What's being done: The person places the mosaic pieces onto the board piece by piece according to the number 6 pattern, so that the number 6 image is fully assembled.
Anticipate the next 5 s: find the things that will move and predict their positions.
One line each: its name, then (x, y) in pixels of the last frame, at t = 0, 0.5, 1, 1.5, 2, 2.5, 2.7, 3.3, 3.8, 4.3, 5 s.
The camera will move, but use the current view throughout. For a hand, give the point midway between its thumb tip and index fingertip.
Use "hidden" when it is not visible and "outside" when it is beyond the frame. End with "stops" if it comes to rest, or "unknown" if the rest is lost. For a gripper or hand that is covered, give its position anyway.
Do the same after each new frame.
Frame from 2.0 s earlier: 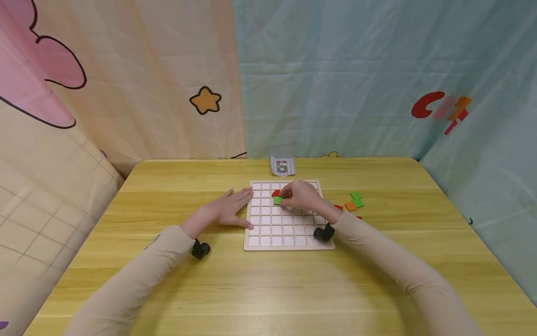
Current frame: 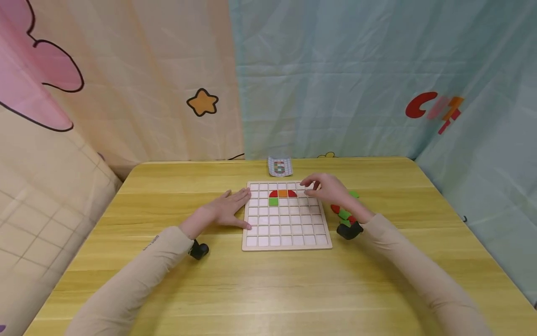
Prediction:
orange square tile: (347, 206) (347, 206) (347, 206) (347, 206) (347, 205) (348, 205) (348, 205) (344, 201) (336, 194) (323, 196) (301, 199)
right hand: (301, 190) (322, 192) (339, 200) (348, 202) (348, 206) (347, 207) (346, 208) (343, 205) (335, 197) (321, 198) (299, 201)

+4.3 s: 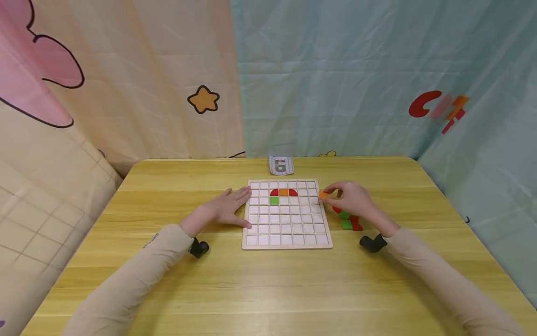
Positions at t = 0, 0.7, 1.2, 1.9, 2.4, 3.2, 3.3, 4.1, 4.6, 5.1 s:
orange square tile: (324, 195) (302, 198) (294, 198) (284, 201) (277, 204) (274, 208) stops
right hand: (322, 197) (300, 200) (292, 200) (281, 204) (273, 207) (271, 211) (271, 211) (278, 207) (300, 199) (328, 195)

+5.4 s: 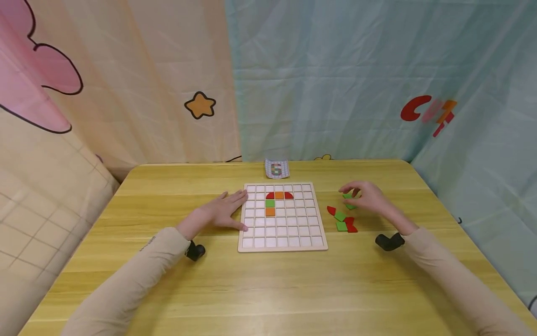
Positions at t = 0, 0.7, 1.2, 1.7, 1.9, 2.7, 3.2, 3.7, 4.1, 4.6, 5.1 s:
green square tile: (347, 196) (347, 196) (348, 197) (348, 196) (347, 197) (347, 194) (344, 193) (334, 195) (322, 195) (308, 196) (297, 199)
right hand: (340, 197) (350, 197) (349, 196) (348, 197) (347, 197) (346, 196) (342, 194) (332, 197) (321, 199) (305, 200) (294, 202)

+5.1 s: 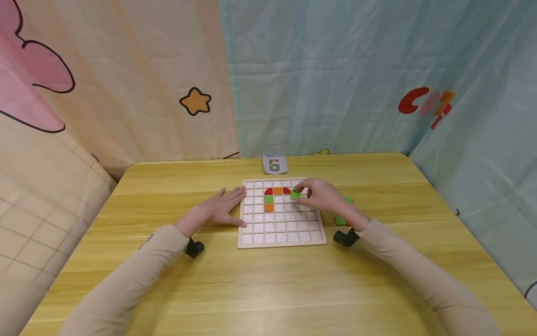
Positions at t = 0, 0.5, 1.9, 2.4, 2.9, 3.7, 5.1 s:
green square tile: (295, 195) (288, 201) (278, 206) stops
right hand: (292, 198) (286, 203) (276, 209) (277, 209) (291, 200) (319, 199) (326, 202)

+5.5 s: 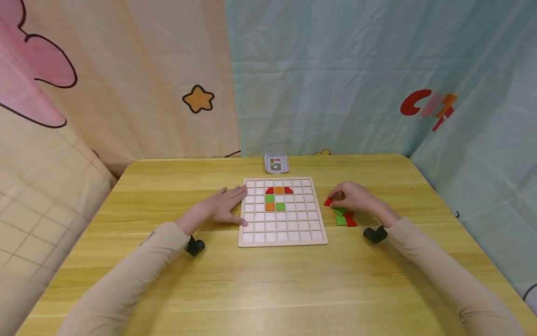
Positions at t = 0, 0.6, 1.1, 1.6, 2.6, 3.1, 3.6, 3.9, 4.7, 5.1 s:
red quarter-circle tile: (328, 202) (326, 204) (324, 204) (324, 202) (307, 196) (301, 199) (292, 203) stops
right hand: (327, 203) (324, 206) (322, 207) (321, 205) (303, 200) (296, 204) (289, 207) (287, 207) stops

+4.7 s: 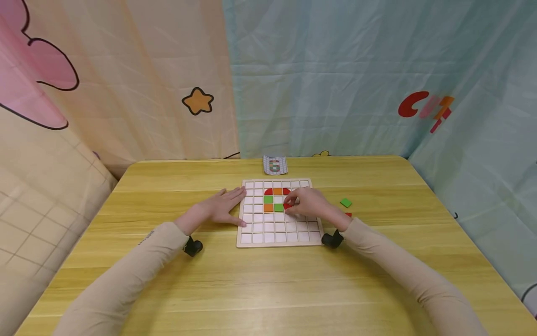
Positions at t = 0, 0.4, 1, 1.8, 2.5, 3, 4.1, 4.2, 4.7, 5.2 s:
green square tile: (346, 203) (346, 203) (346, 203) (346, 203) (346, 203) (346, 203) (348, 205) (348, 204) (342, 200) (332, 202)
right hand: (282, 210) (283, 210) (289, 207) (327, 200) (344, 203) (345, 203) (348, 208) (348, 207) (340, 202) (331, 205)

